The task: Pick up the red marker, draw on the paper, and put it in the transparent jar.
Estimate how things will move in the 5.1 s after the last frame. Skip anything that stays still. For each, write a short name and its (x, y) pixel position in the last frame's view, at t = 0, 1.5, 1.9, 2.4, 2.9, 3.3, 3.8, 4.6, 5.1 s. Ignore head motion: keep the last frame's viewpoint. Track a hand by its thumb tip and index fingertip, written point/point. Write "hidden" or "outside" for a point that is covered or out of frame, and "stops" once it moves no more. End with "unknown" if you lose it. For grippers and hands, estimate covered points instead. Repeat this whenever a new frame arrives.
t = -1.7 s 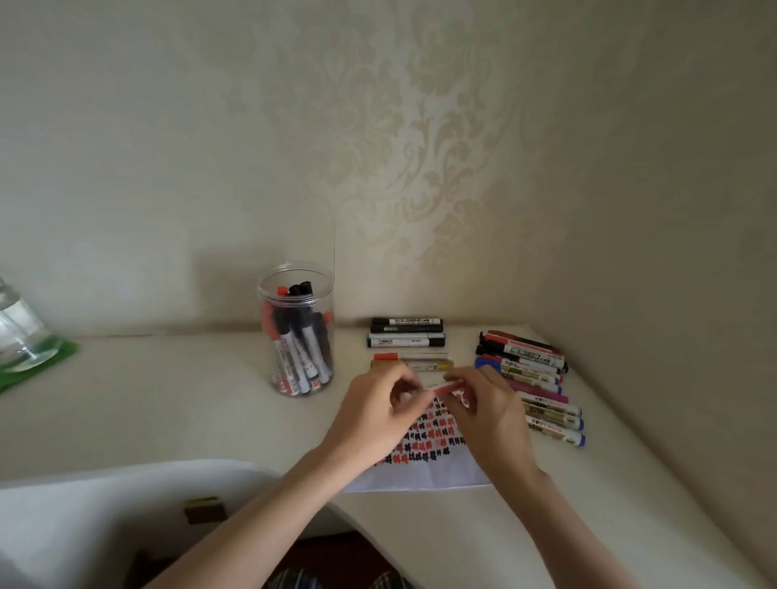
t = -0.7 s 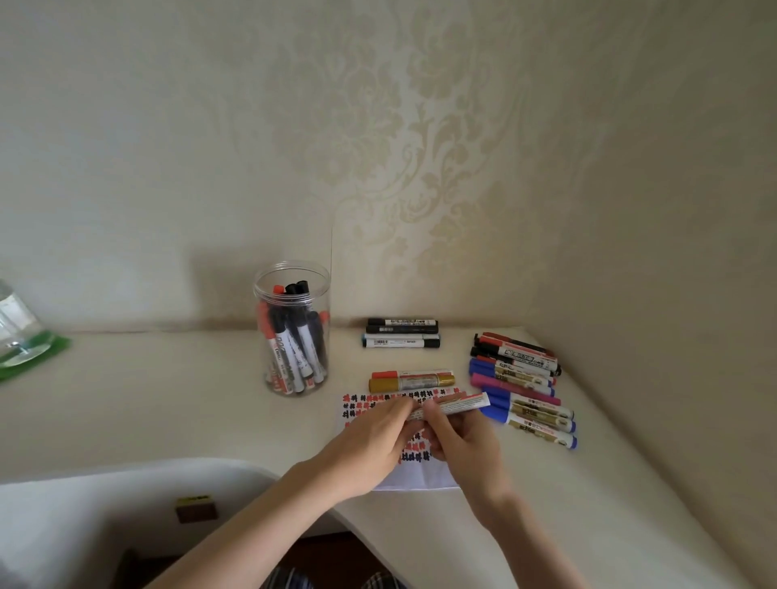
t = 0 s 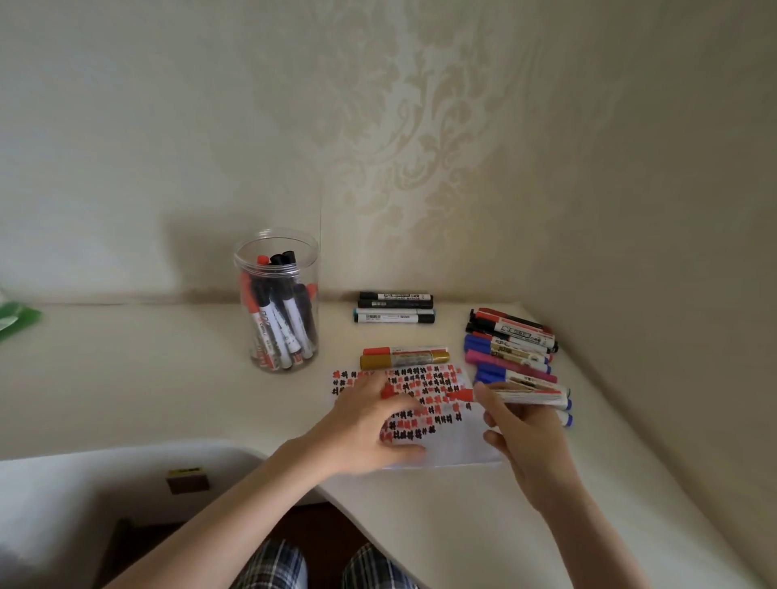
red-capped marker: (510, 396) (490, 404) (489, 405) (502, 403) (492, 390) (450, 392) (432, 398) (352, 350) (223, 183)
left hand: (426, 451)/(427, 405) (433, 442)/(432, 410) (434, 441)/(432, 409) (434, 439)/(433, 398) (393, 411)/(395, 391) (394, 401)/(400, 388) (396, 407)/(400, 392) (352, 355)/(333, 312) (219, 171)/(177, 118)
right hand: (477, 385)/(476, 392) (453, 412)/(459, 425) (452, 411)/(457, 423) (465, 406)/(466, 416) (467, 377)/(457, 399) (441, 378)/(430, 406) (412, 390)/(400, 400) (366, 393)/(371, 385) (381, 354)/(378, 353)

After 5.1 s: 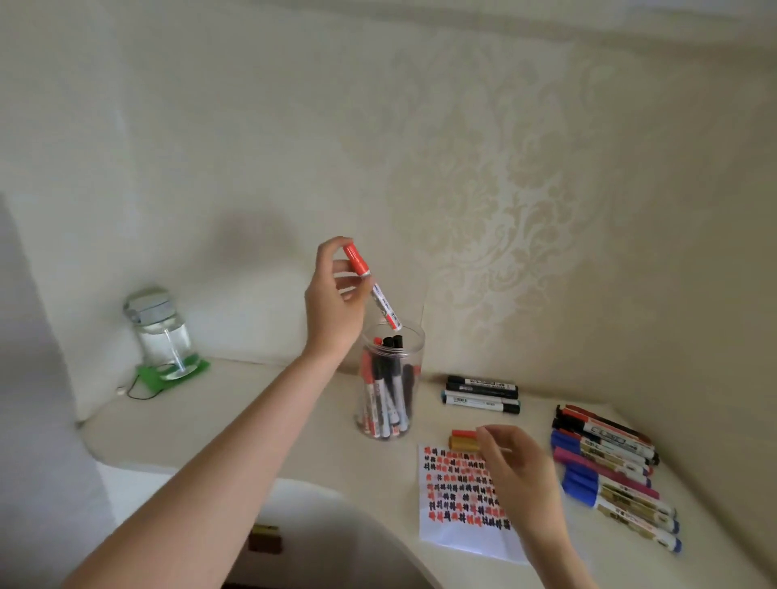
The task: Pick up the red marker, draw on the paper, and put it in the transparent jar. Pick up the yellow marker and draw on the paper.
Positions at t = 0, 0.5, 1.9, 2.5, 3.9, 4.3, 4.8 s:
red-capped marker: (374, 288) (400, 364) (412, 379) stops
yellow marker: (476, 444) (476, 444) (561, 494) (558, 504) (588, 500) (586, 500) (592, 501)
left hand: (370, 278)/(354, 247) (415, 315)/(396, 333) (522, 493)/(523, 478) (538, 520)/(532, 499) (533, 535)/(527, 502) stops
right hand: (477, 432)/(473, 431) (516, 453)/(514, 454) (530, 471)/(520, 491) (540, 487)/(532, 512) (545, 500)/(554, 522) stops

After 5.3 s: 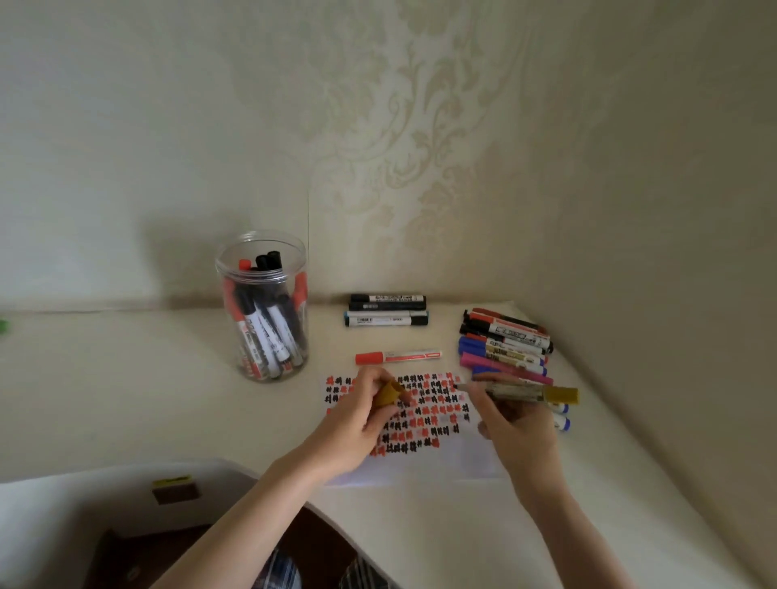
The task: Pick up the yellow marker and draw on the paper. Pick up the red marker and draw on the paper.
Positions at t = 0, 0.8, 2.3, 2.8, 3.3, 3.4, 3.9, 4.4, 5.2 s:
yellow marker: (522, 392) (431, 383) (525, 422) (539, 427) stops
red-capped marker: (398, 357) (398, 357) (403, 356) (428, 338) (446, 401) (448, 399) (468, 409) (498, 399) (487, 407)
left hand: (396, 409)/(393, 385) (395, 400)/(401, 383) (385, 356)/(380, 336) (415, 343)/(410, 342) (420, 414)/(425, 415) (423, 413)/(429, 415) (440, 441)/(436, 394) (439, 450)/(431, 407) (439, 447)/(430, 410)
right hand: (471, 382)/(468, 388) (424, 371)/(418, 397) (514, 425)/(517, 404) (480, 385)/(476, 381) (437, 387)/(434, 429) (441, 386)/(440, 427) (445, 400)/(438, 413) (461, 394)/(462, 404) (452, 411)/(457, 420)

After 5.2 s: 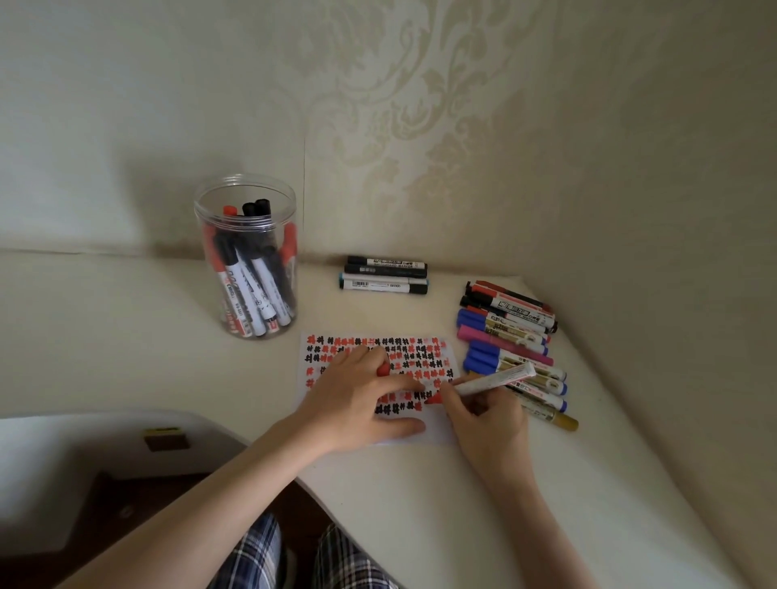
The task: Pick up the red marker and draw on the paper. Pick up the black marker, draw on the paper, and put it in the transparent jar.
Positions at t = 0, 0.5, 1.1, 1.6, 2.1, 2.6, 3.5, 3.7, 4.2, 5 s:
red-capped marker: (482, 384) (478, 385) (483, 384) (512, 373) (428, 356) (408, 352) (497, 405) (521, 416) (541, 433) (541, 433)
black whiteboard marker: (386, 262) (386, 262) (386, 262) (386, 262) (386, 262) (386, 262) (386, 262) (386, 262) (386, 262) (411, 323)
left hand: (426, 421)/(421, 383) (426, 419)/(421, 382) (423, 421)/(423, 380) (384, 369)/(388, 349) (385, 366)/(395, 353) (381, 362)/(388, 351) (402, 367)/(409, 338) (367, 325)/(373, 299) (362, 294)/(364, 278) (421, 320)/(409, 314)
right hand: (444, 385)/(448, 395) (441, 388)/(445, 400) (445, 387)/(450, 401) (485, 354)/(470, 370) (417, 349)/(414, 372) (410, 339)/(400, 371) (477, 408)/(483, 389) (505, 422)/(510, 403) (461, 386)/(461, 375) (429, 362)/(440, 315)

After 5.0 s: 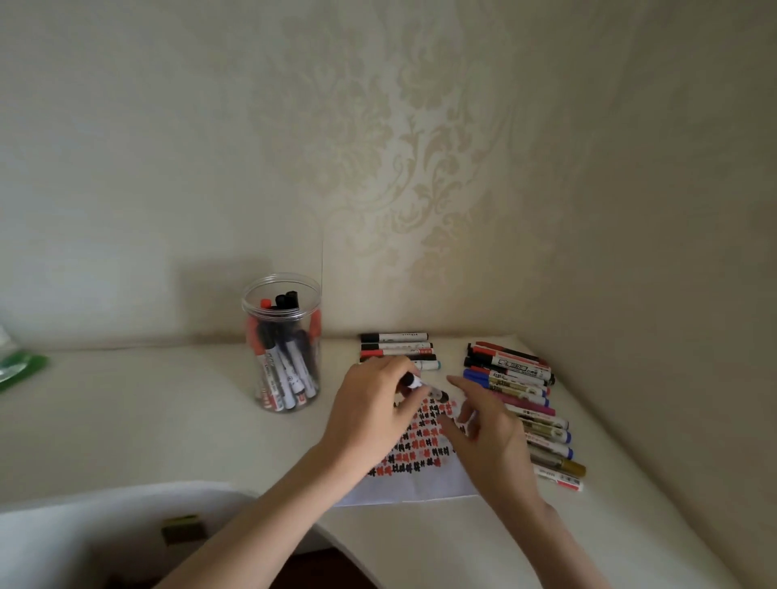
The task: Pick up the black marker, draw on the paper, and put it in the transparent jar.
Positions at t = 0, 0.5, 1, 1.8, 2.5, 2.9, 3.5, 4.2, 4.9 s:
black whiteboard marker: (422, 386) (479, 410) (463, 420) (519, 422) (504, 426) (497, 424) (494, 427) (492, 428) (522, 419)
left hand: (431, 383)/(421, 379) (433, 426)/(435, 396) (436, 431)/(431, 438) (436, 456)/(426, 416) (431, 472)/(429, 443) (430, 472)/(428, 442) (429, 472)/(428, 444) (430, 474)/(428, 445) (398, 430)/(402, 403)
right hand: (442, 421)/(446, 378) (452, 405)/(455, 433) (438, 410)/(446, 449) (480, 416)/(485, 433) (458, 431)/(466, 453) (455, 436)/(464, 453) (453, 439)/(465, 458) (452, 440)/(465, 460) (482, 410)/(471, 431)

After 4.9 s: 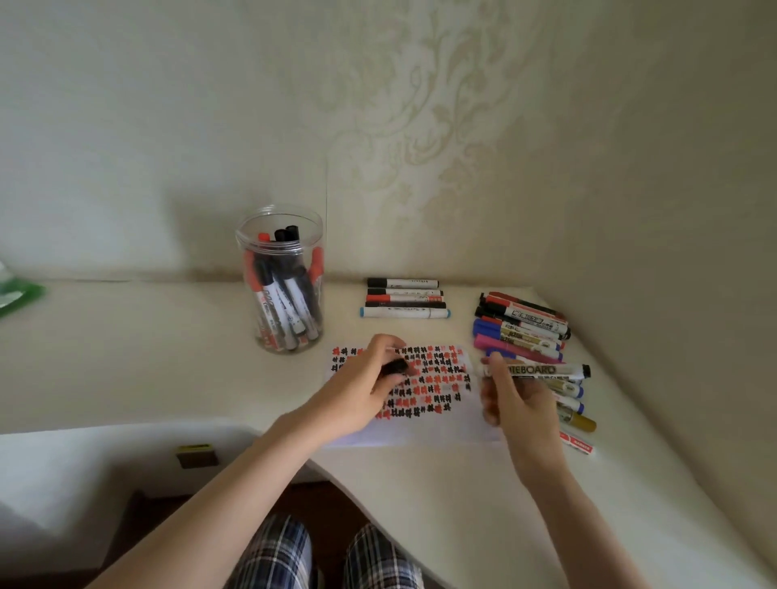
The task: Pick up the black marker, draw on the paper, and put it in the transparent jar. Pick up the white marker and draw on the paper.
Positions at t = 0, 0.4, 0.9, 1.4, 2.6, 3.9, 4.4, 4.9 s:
black whiteboard marker: (534, 370) (477, 380) (450, 378) (431, 364) (289, 243) (290, 271) stops
white marker with blue ends: (404, 312) (404, 312) (404, 312) (404, 312) (404, 312) (442, 315) (475, 384) (481, 386)
paper with red and black marks: (408, 395) (408, 395) (408, 395) (408, 395) (408, 395) (385, 395) (378, 399) (378, 399)
left hand: (401, 374)/(407, 348) (399, 392)/(408, 375) (394, 387)/(403, 373) (381, 383)/(390, 365) (298, 203)/(278, 209) (371, 397)/(376, 371) (434, 391)/(438, 375) (444, 396)/(462, 382)
right hand: (492, 359)/(478, 379) (456, 368)/(444, 388) (424, 367)/(426, 396) (442, 352)/(437, 376) (418, 349)/(416, 347) (447, 321)/(447, 319) (458, 381)/(456, 388) (451, 379)/(442, 401)

